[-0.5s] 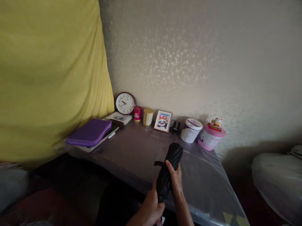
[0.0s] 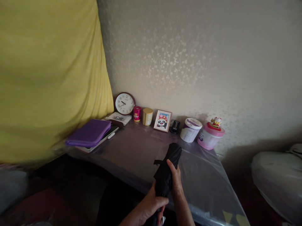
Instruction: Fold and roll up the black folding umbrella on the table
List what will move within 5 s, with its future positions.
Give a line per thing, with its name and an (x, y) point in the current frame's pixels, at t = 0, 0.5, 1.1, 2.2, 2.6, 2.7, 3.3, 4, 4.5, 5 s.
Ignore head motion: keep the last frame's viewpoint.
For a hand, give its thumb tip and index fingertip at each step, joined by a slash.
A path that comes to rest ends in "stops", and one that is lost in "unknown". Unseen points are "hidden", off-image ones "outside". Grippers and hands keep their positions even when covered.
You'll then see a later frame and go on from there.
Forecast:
left hand: (168, 200)/(165, 180) (153, 193)/(154, 169) (153, 190)/(156, 168) (149, 192)/(158, 171) (150, 191)/(156, 169) (152, 191)/(155, 168) (155, 191)/(158, 169) (155, 194)/(160, 171) stops
right hand: (169, 161)/(169, 159) (165, 163)/(176, 157) (165, 162)/(164, 163) (165, 163)/(164, 164) (165, 161)/(163, 163) (169, 161)/(167, 162) (175, 166)/(173, 164) (171, 165)/(171, 162) (166, 164)/(168, 163) (164, 164)/(168, 163)

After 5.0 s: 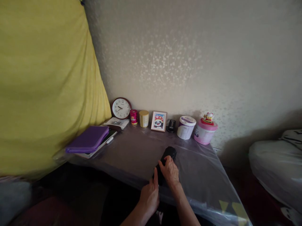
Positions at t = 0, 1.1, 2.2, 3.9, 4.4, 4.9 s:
black folding umbrella: (164, 166) (157, 165) (157, 161) (161, 155) (162, 162) (164, 165)
left hand: (155, 191)/(155, 170) (152, 177)/(147, 167) (147, 170)/(146, 161) (156, 174)/(153, 180) (161, 180)/(159, 174) (158, 183)/(153, 170)

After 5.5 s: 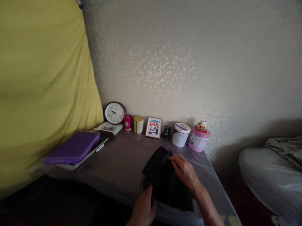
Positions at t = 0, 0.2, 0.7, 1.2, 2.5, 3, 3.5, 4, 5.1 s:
black folding umbrella: (163, 178) (164, 178) (167, 183) (166, 183) (166, 179) (168, 182) (169, 184) (169, 182) (165, 178)
left hand: (153, 202)/(152, 182) (152, 204)/(153, 181) (151, 205)/(152, 180) (147, 201)/(153, 184) (155, 206)/(156, 181) (155, 212)/(155, 183) (156, 210)/(155, 184) (156, 209)/(154, 184) (157, 201)/(153, 182)
right hand: (174, 161)/(170, 160) (166, 158)/(161, 157) (166, 158)/(162, 160) (164, 153)/(161, 154) (164, 184)/(159, 177) (160, 179)/(157, 173) (171, 157)/(169, 156) (178, 160)/(177, 155) (165, 167)/(168, 161)

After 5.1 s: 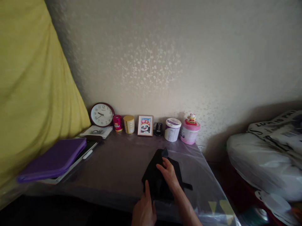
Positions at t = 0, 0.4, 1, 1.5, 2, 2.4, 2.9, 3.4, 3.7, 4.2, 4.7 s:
right hand: (158, 165)/(161, 158) (150, 166)/(153, 159) (149, 169)/(150, 161) (148, 175)/(144, 175) (153, 165)/(150, 162) (157, 151)/(155, 151) (182, 169)/(181, 168) (177, 172)/(177, 170) (172, 163)/(172, 160) (153, 159)/(156, 154) (150, 160)/(151, 157)

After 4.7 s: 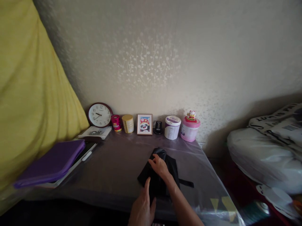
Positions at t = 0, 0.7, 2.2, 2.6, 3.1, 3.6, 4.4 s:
left hand: (152, 197)/(148, 178) (152, 196)/(147, 177) (150, 188)/(143, 176) (150, 188)/(143, 176) (150, 188)/(143, 176) (151, 191)/(144, 177) (150, 195)/(142, 176)
right hand: (150, 160)/(151, 156) (155, 169)/(151, 165) (177, 163)/(177, 167) (175, 161)/(174, 164) (176, 159)/(174, 163) (164, 149)/(162, 150) (149, 158)/(148, 157)

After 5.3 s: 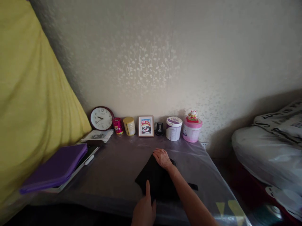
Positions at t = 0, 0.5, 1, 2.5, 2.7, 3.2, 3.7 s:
left hand: (153, 200)/(147, 181) (152, 197)/(145, 180) (151, 194)/(144, 180) (151, 200)/(145, 181) (150, 200)/(145, 182) (150, 200)/(143, 182) (150, 203)/(147, 183)
right hand: (154, 154)/(152, 155) (181, 161)/(179, 163) (175, 161)/(174, 163) unknown

